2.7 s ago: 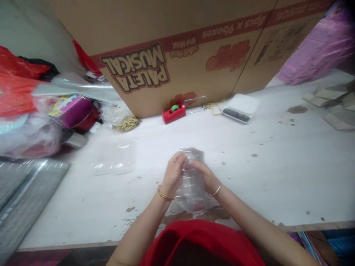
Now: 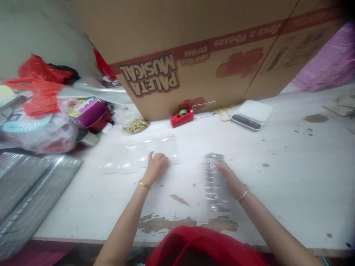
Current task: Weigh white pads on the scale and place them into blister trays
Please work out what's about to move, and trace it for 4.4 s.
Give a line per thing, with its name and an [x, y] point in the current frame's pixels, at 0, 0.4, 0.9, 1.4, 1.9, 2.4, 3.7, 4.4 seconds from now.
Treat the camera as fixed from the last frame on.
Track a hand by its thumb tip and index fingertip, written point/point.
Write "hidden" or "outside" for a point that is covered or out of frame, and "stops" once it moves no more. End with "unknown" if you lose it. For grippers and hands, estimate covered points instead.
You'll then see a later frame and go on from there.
stack of clear blister trays: [216, 182] [213, 188] [249, 182] [233, 176] [254, 185] [299, 176] [343, 174] [354, 179]
clear blister tray: hidden hidden [212, 160] [193, 143] [188, 142] stops
clear blister tray: hidden hidden hidden hidden hidden [214, 147] [206, 140] [206, 140]
left hand: [166, 163]/[168, 161] [212, 181]/[206, 189] [218, 154]/[211, 159] [204, 152]/[202, 153] [260, 171]/[244, 175] [221, 131]/[217, 132] unknown
right hand: [215, 163]/[212, 160] [208, 168]/[213, 154] [257, 162]/[244, 166] [237, 158]/[236, 150] [260, 160]/[244, 156] [318, 156]/[298, 156] outside/[344, 152] outside/[336, 158]

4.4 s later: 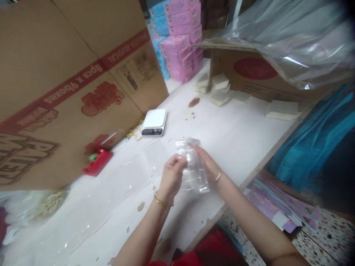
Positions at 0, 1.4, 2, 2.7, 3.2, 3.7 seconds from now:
stack of clear blister trays: [194, 166] [234, 151] [219, 152] [258, 153] [246, 152] [247, 183]
clear blister tray: [186, 163] hidden hidden hidden hidden [198, 158]
clear blister tray: hidden [205, 142] [195, 119] stops
left hand: [186, 156]/[181, 164] [203, 131]/[200, 139] [214, 145]/[212, 148] [207, 114]/[208, 117] [216, 120]/[212, 119] [240, 158]/[225, 165]
right hand: [195, 145]/[189, 150] [238, 133]/[232, 133] [215, 133]/[220, 123] [262, 130]/[254, 130] [254, 130]/[252, 126] unknown

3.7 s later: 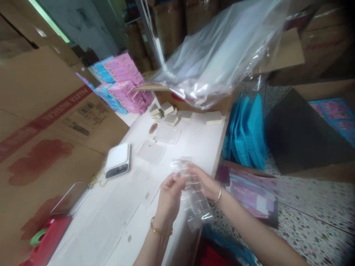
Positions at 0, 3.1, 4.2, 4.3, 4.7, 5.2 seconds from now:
stack of clear blister trays: [195, 196] hidden [229, 243] [212, 261] outside [229, 246]
clear blister tray: [183, 181] hidden [207, 133] stops

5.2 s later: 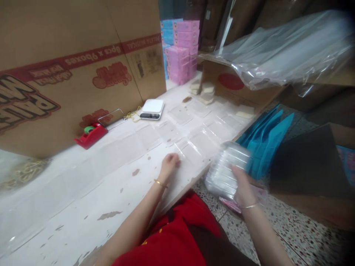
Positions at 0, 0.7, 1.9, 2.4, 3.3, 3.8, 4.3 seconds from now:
stack of clear blister trays: [229, 171] [122, 222] [95, 238] [113, 225] [102, 231] [106, 230] [105, 231]
clear blister tray: hidden hidden hidden [84, 243] outside stops
left hand: [179, 154]/[176, 157] [110, 224]/[107, 239] [76, 253]/[84, 252] [57, 252]/[69, 255] [90, 241]/[89, 254] [89, 238]/[93, 246] [87, 237]/[89, 249]
right hand: [228, 166]/[226, 163] [120, 214]/[126, 188] [91, 231]/[104, 204] [111, 212]/[110, 217] [96, 227]/[108, 198] [101, 228]/[113, 197] [102, 226]/[108, 203]

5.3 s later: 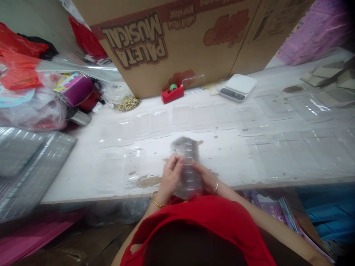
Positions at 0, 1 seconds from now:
clear blister tray: [182, 163] [173, 159]
left hand: [184, 159]/[184, 165] [165, 153]/[166, 158]

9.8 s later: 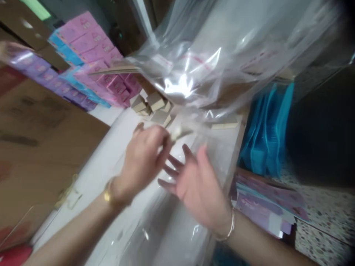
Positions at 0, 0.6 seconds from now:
bunch of white pads: [176, 133] outside
left hand: [170, 140]/[169, 139] outside

